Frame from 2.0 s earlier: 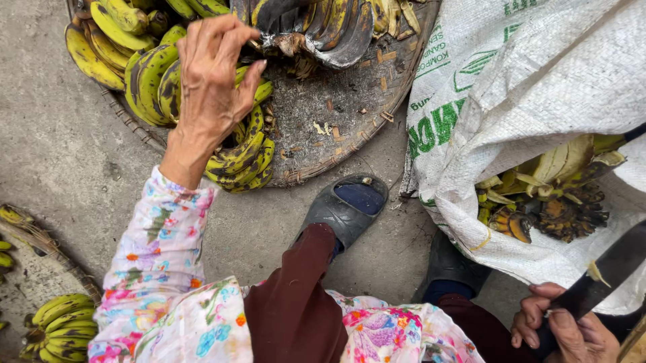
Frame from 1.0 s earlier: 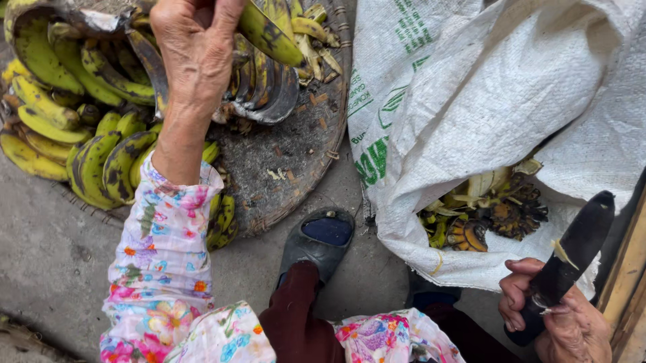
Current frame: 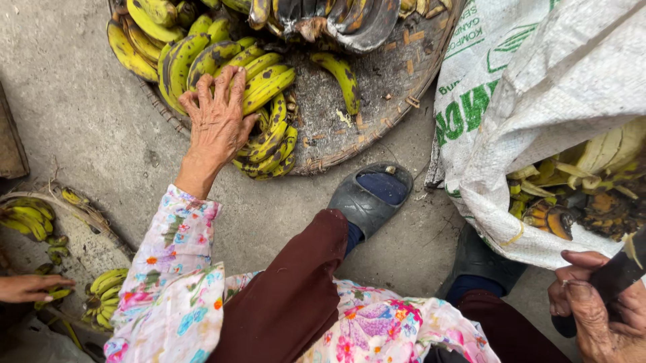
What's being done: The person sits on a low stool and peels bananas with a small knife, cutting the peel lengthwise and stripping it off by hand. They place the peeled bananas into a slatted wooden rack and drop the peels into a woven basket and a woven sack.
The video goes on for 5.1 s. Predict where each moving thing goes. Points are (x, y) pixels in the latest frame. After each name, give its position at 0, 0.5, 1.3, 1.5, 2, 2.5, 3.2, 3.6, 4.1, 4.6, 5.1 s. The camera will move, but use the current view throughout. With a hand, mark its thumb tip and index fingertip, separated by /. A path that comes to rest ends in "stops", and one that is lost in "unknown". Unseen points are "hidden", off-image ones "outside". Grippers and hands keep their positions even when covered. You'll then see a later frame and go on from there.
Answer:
dark-bladed knife: (612, 278) (610, 249) (626, 278) outside outside outside outside (645, 219) outside outside outside
fused twin banana: (264, 85) (272, 82) (116, 97) (184, 101) outside (623, 150) (579, 170) (584, 206) (572, 206) (555, 156) (538, 110)
yellow-green banana: (245, 61) (259, 63) (117, 72) (222, 81) outside outside outside stops
banana peel strip: hidden hidden hidden hidden hidden hidden hidden hidden hidden (603, 216) outside
left hand: (263, 124)/(249, 68) (255, 118)/(271, 48) (155, 82)/(132, 41) (238, 138)/(219, 59) (575, 206)/outside (640, 167)/(640, 113) (587, 211)/(617, 148) (588, 245)/(632, 176) (551, 244)/(608, 182) (577, 216)/(596, 153) (589, 155)/(587, 93)
right hand: (574, 279)/(574, 267) (565, 270)/(564, 250) (587, 280)/(587, 263) outside/(600, 283) outside outside outside outside outside/(632, 212) outside outside

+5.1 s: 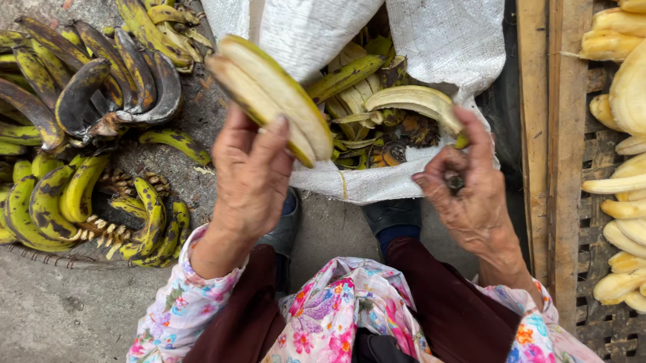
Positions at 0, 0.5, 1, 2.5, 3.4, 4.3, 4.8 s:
dark-bladed knife: (454, 173) (423, 122) (410, 141) (490, 115) (361, 179) (415, 129) (385, 197)
fused twin banana: (271, 99) (367, 137) (354, 146) (333, 158) (330, 185) (326, 142) (317, 139)
wide banana peel: hidden hidden hidden (390, 152) (412, 98) stops
left hand: (281, 120)/(270, 76) (353, 165)/(349, 111) (376, 184)/(353, 115) (351, 159)/(350, 118) (357, 186)/(360, 160) (335, 135)/(337, 94) (320, 130)/(311, 85)
right hand: (414, 178)/(456, 113) (392, 163)/(392, 159) (375, 175)/(387, 176) (411, 163)/(417, 149) (395, 199)/(383, 147) (432, 160)/(426, 141) (418, 224)/(385, 183)

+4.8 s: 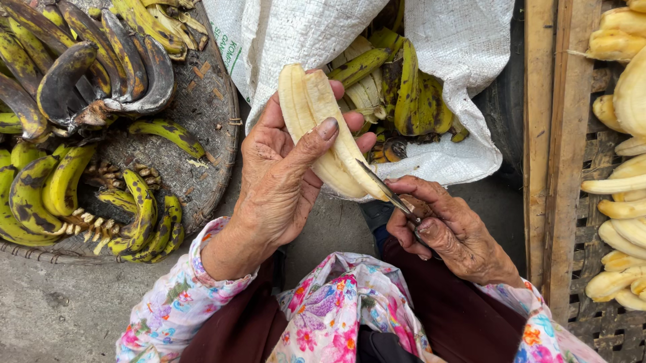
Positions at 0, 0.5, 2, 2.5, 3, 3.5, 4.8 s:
dark-bladed knife: (392, 197) (376, 196) (354, 187) (344, 196) (332, 184) (339, 182) (341, 135)
fused twin banana: (325, 136) (321, 135) (317, 125) (321, 143) (334, 156) (345, 161) (354, 184)
left hand: (331, 127)/(320, 79) (327, 129)/(309, 77) (260, 82)/(297, 62) (269, 92)/(305, 85) (294, 100)/(325, 105) (304, 97)/(333, 102) (378, 159)/(370, 123)
right hand: (426, 225)/(391, 182) (416, 222)/(399, 176) (392, 214)/(374, 173) (385, 214)/(368, 180) (372, 206)/(370, 182) (382, 203)/(380, 173) (381, 183)/(394, 149)

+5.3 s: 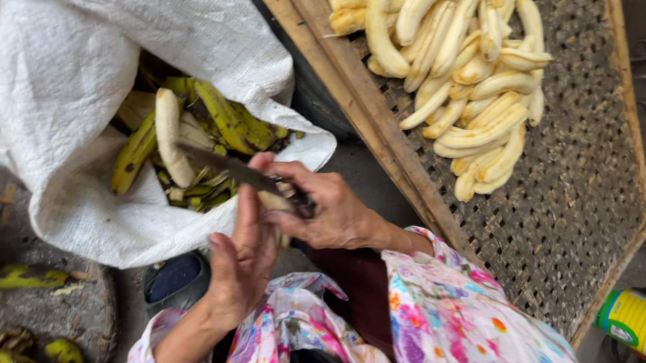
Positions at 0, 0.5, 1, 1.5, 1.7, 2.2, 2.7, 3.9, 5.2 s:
dark-bladed knife: (252, 179) (260, 167) (267, 154) (260, 167) (233, 173) (234, 187) (245, 230) (232, 239) (216, 218)
slender peeled banana: (170, 139) (172, 107) (160, 144) (145, 188) (162, 190) (117, 186) (127, 194) (182, 201) (206, 207)
left hand: (207, 227)/(262, 160) (194, 132)/(145, 83) (132, 127)/(63, 78) (64, 155)/(77, 123) (106, 167)/(120, 133) (13, 176)/(37, 136) (26, 170)/(53, 133) (124, 158)/(150, 137) (158, 160)/(185, 156)
right hand: (276, 222)/(272, 171) (534, 172)/(525, 140) (303, 180)/(274, 153) (270, 210)/(244, 162) (255, 208)/(235, 185) (276, 202)/(250, 178) (282, 225)/(259, 211) (261, 230)/(251, 210) (257, 215)/(250, 193)

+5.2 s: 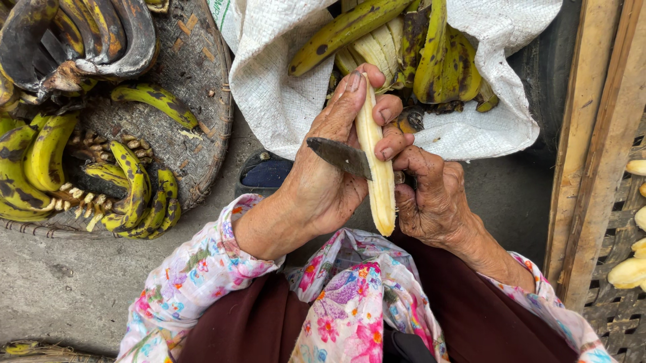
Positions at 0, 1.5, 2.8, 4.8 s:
dark-bladed knife: (351, 161) (328, 76) (423, 144) (580, 246)
slender peeled banana: (376, 156) (371, 147) (357, 143) (584, 276)
left hand: (351, 76)/(377, 85) (322, 85)/(362, 96) (415, 137)/(394, 89) (76, 117)/(42, 99)
right hand: (392, 182)/(401, 156) (379, 152)/(381, 126) (445, 161)/(413, 142) (613, 156)/outside

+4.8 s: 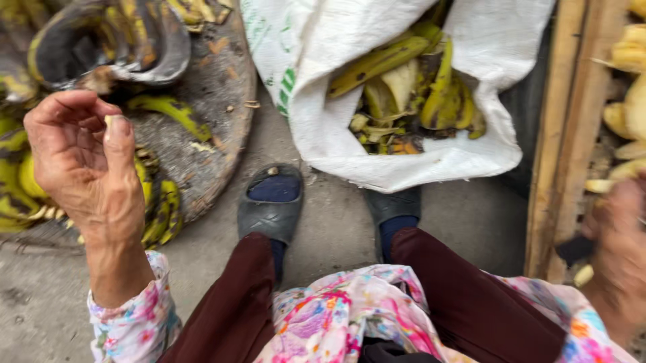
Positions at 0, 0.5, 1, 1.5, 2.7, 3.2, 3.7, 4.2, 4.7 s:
dark-bladed knife: (577, 249) (390, 46) (473, 93) (433, 137) (480, 126) (420, 140) (519, 106) (523, 107) (468, 154)
yellow-green banana: (378, 63) (382, 71) (418, 151) (412, 135) (286, 70) (385, 127) (400, 144) (392, 147) (377, 137)
yellow-green banana peel: hidden hidden hidden hidden hidden hidden (459, 144) (448, 137) (454, 114)
left hand: (123, 121)/(94, 101) (372, 192)/(372, 157) (407, 156)/(477, 135) (405, 164)/(442, 106) (293, 62)/(292, 22) (400, 123)/(400, 97) (424, 164)/(413, 103) (415, 158)/(404, 84) (392, 95)/(394, 53)
right hand: (596, 177)/(636, 173) (403, 89)/(414, 44) (467, 143)/(443, 108) (453, 176)/(467, 116) (481, 142)/(471, 115) (411, 156)/(417, 140) (455, 149)/(450, 137) (463, 143)/(453, 135) (473, 177)/(473, 146)

